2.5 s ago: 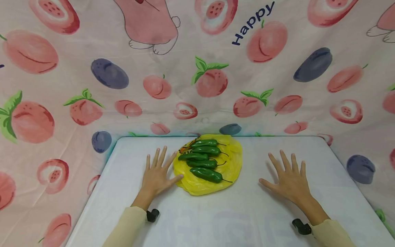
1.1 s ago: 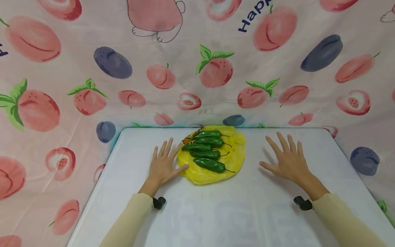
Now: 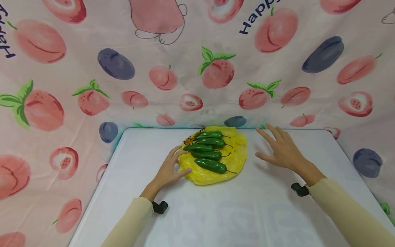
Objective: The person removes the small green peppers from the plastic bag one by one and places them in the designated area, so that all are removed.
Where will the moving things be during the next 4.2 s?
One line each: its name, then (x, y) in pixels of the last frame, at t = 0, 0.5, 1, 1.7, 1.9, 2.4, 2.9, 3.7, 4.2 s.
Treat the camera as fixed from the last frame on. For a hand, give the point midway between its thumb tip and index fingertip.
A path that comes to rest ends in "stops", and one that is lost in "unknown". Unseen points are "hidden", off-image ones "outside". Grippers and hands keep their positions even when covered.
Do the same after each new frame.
left hand: (190, 160) (191, 166) (191, 168) stops
right hand: (258, 142) (249, 138) (233, 135) (219, 132) (217, 132) (211, 133) (209, 135) (209, 137) (213, 136)

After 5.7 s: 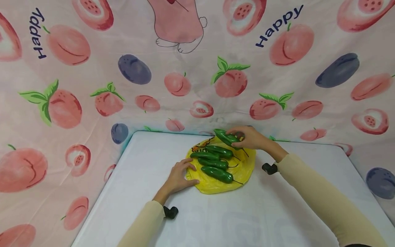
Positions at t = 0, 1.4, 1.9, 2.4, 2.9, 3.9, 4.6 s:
small green pepper: (227, 139) (247, 139) (259, 141) (266, 145) (270, 146) (272, 149) (268, 151)
right hand: (230, 140) (250, 141) (261, 143) (267, 146) (272, 146) (272, 148) (268, 150)

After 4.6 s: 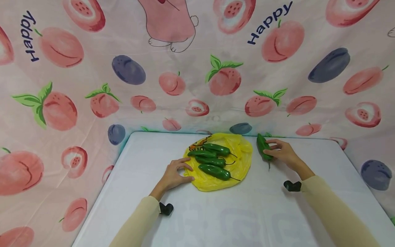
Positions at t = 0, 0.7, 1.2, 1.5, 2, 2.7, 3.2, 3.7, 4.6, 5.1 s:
right hand: (265, 147) (264, 147) (264, 147) (264, 148) (265, 149) (266, 149) (270, 147) (270, 144) (257, 138) (246, 138)

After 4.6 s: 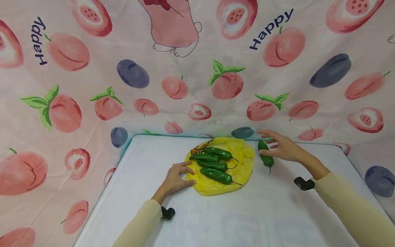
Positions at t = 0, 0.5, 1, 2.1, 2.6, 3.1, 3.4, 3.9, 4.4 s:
right hand: (258, 142) (248, 141) (238, 142) (219, 147) (216, 149) (217, 152) stops

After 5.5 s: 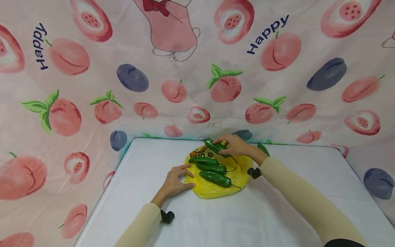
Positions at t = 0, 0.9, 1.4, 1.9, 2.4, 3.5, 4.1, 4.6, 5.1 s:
small green pepper: (216, 148) (216, 143) (220, 143) (230, 144) (242, 145) (273, 149) (279, 151) stops
right hand: (217, 148) (216, 143) (220, 144) (230, 145) (242, 146) (272, 150) (279, 152) stops

